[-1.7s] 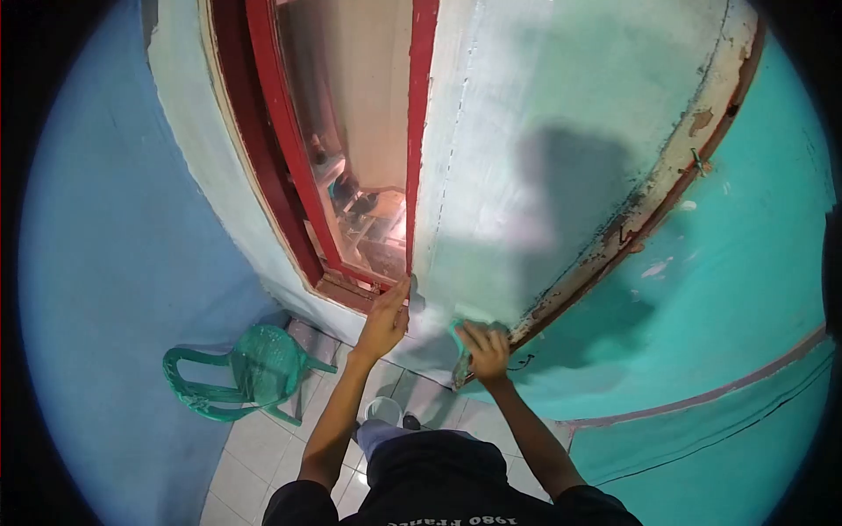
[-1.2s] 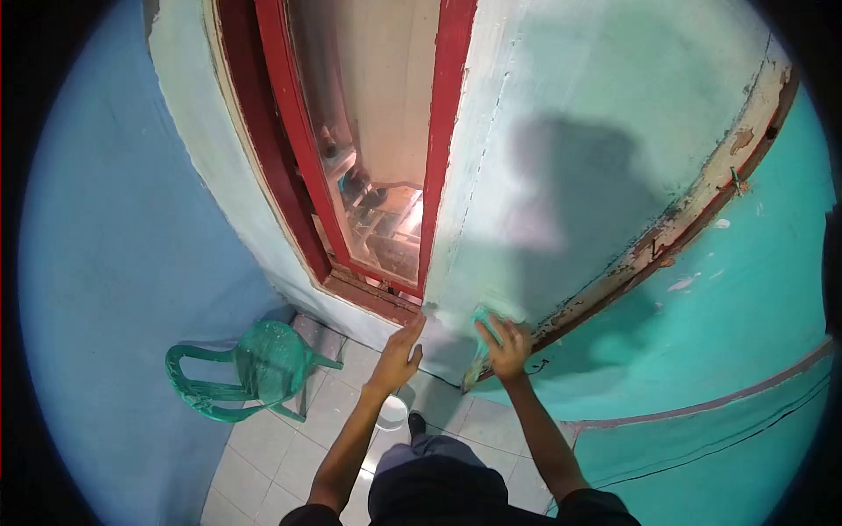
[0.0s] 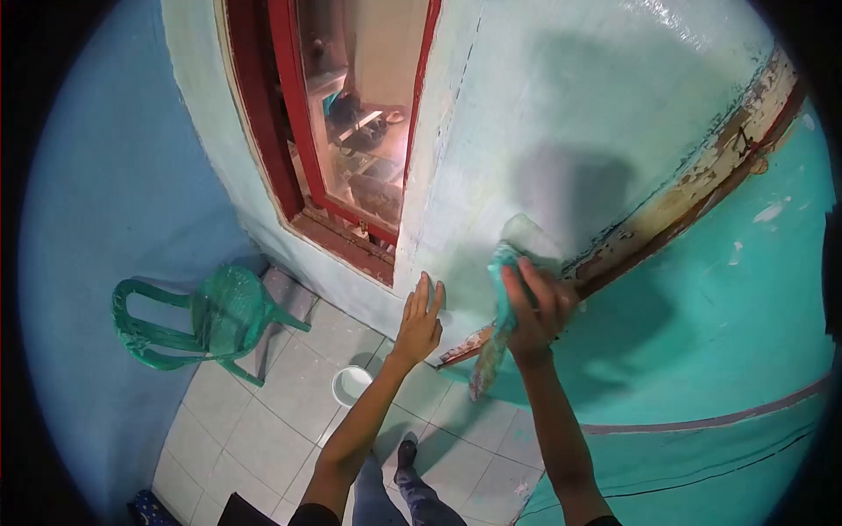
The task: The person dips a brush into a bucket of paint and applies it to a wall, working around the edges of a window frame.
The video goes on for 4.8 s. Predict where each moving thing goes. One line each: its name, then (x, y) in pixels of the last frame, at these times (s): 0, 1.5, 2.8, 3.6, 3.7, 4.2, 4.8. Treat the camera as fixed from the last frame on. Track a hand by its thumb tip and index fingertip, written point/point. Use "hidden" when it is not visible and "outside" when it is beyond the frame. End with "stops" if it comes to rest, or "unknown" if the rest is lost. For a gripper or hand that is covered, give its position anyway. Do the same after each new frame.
wide turquoise paintbrush: (508, 287) (470, 336) (454, 308) outside (646, 21) (490, 237) (419, 327)
right hand: (505, 285)/(497, 270) (478, 343)/(468, 320) (473, 309)/(448, 285) (685, 19)/outside (661, 58)/outside (506, 245)/(480, 211) (430, 329)/(413, 318)

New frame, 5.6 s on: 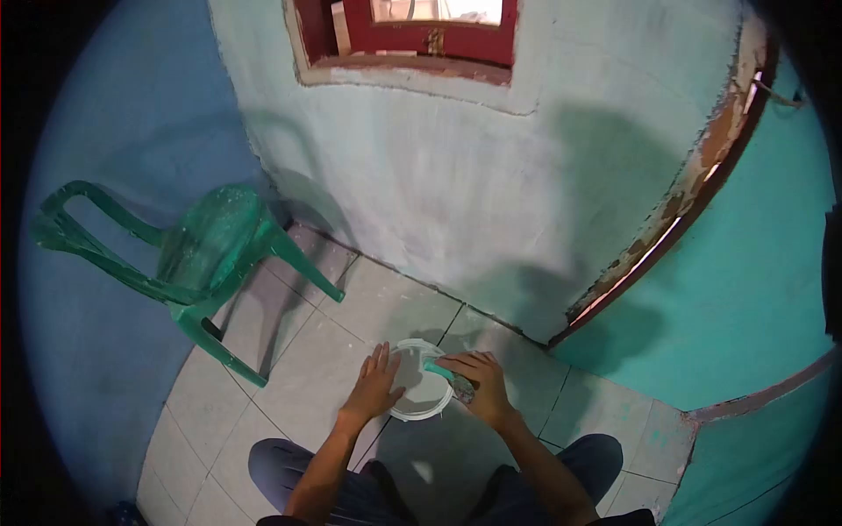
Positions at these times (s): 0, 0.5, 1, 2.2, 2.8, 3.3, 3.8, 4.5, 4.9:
wide turquoise paintbrush: (443, 372) (423, 384) (418, 391) (430, 404) (435, 404) (462, 351) (526, 291) (530, 230) (508, 209)
left hand: (400, 388)/(397, 351) (390, 374)/(398, 340) (388, 369)/(398, 338) (380, 377)/(392, 345) (385, 382)/(396, 352) (397, 355)/(395, 319) (412, 235)/(421, 178) (458, 231)/(474, 194) (461, 229)/(478, 191)
right hand: (453, 381)/(438, 360) (432, 394)/(417, 380) (424, 400)/(409, 388) (437, 415)/(422, 403) (441, 416)/(427, 404) (465, 360)/(451, 341) (516, 303)/(523, 281) (533, 253)/(523, 215) (506, 230)/(492, 203)

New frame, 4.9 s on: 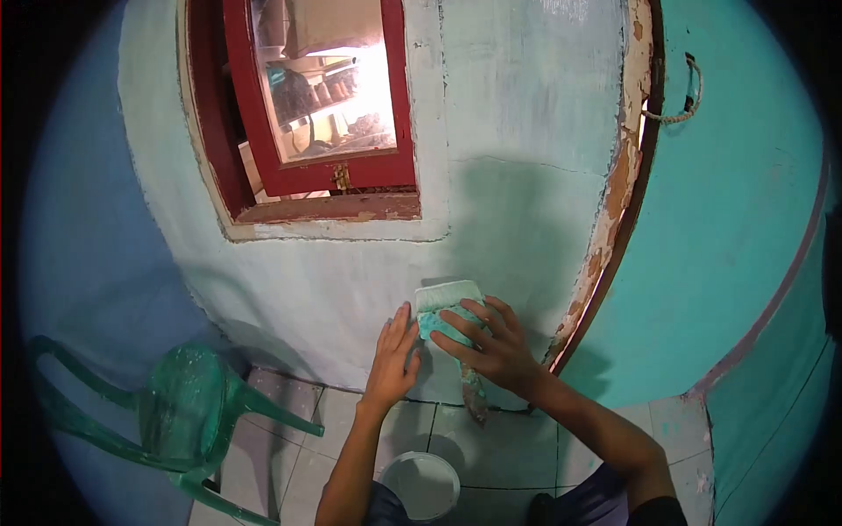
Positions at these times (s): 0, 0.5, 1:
wide turquoise paintbrush: (451, 330) (465, 308) (460, 303)
right hand: (455, 347)/(436, 332) (468, 323)/(451, 311) (462, 320)/(444, 306)

